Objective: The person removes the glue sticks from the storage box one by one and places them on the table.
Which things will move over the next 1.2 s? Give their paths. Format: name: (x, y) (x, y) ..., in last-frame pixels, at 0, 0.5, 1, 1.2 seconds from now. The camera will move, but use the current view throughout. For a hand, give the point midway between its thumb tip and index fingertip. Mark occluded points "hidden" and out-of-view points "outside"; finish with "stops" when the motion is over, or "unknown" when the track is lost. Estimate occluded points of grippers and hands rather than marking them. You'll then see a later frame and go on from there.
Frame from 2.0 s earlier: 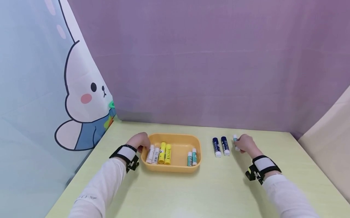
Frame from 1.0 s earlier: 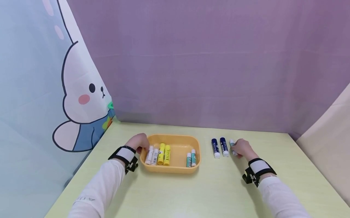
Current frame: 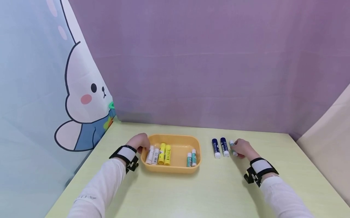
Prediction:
right hand: (233, 147) (233, 142) (225, 127) (221, 120)

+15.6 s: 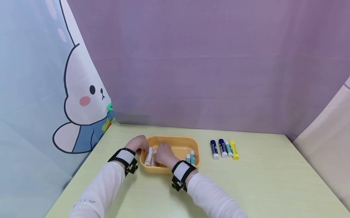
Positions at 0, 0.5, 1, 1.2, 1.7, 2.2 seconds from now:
right hand: (158, 150) (163, 151) (164, 156) (164, 156) (163, 155) (166, 150)

